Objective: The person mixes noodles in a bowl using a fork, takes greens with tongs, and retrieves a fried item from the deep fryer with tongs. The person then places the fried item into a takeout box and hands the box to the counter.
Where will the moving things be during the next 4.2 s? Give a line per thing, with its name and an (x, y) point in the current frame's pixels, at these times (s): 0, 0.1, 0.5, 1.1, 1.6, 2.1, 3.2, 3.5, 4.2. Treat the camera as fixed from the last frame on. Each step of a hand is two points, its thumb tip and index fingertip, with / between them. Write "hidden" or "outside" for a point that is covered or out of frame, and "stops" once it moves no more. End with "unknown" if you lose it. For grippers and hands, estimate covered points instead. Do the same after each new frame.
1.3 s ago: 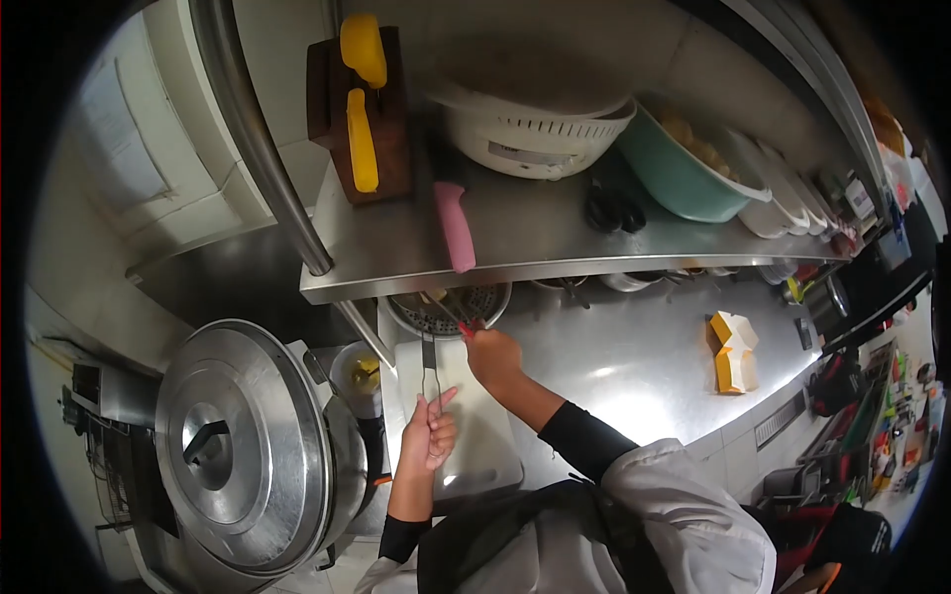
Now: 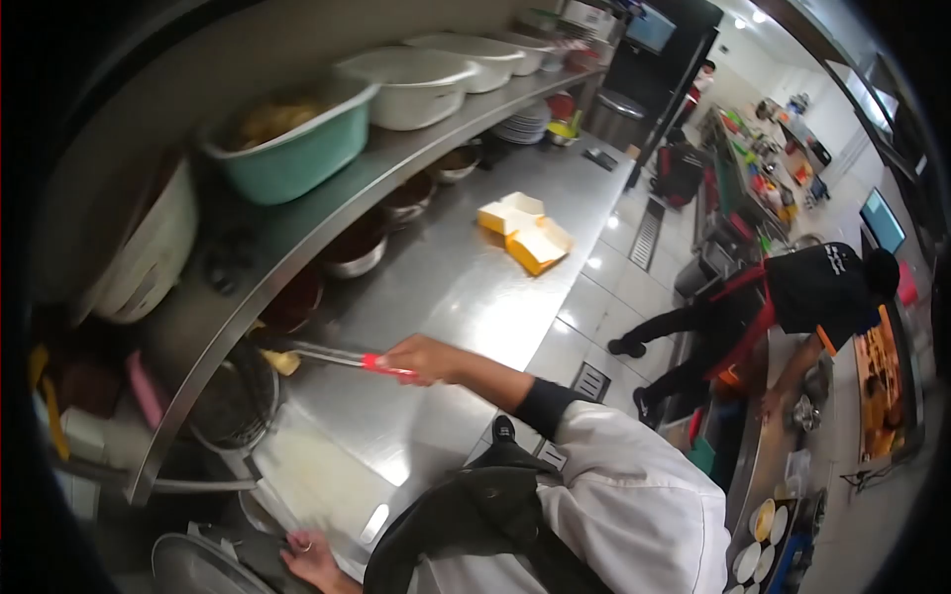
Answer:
red-handled metal tongs: (345, 356) (425, 303) (603, 216) (588, 217) (581, 203) (589, 210) (267, 429) (267, 429) hidden
golden fried item: (278, 355) (356, 291) (557, 198) (549, 226) (548, 226) (547, 230) (542, 212) (554, 210) (608, 242)
yellow and white takeout box: (525, 233) (525, 233) (525, 233) (534, 220) (543, 212) (548, 203) (531, 201) (553, 193) (606, 227)
left hand: (284, 551)/(289, 532) (304, 554)/(297, 535) (530, 278)/(499, 271) (538, 240)/(529, 234) (535, 237)/(528, 230) (536, 237)/(528, 232) (471, 352)/(470, 349) (516, 273)/(508, 273) (585, 248)/(581, 248)
right hand: (383, 359)/(394, 373) (484, 312)/(481, 322) (634, 227)/(625, 227) (618, 212)/(612, 204) (607, 195)/(597, 186) (616, 201)/(612, 195) (411, 361)/(385, 353) (554, 218)/(554, 210) (624, 267)/(611, 257)

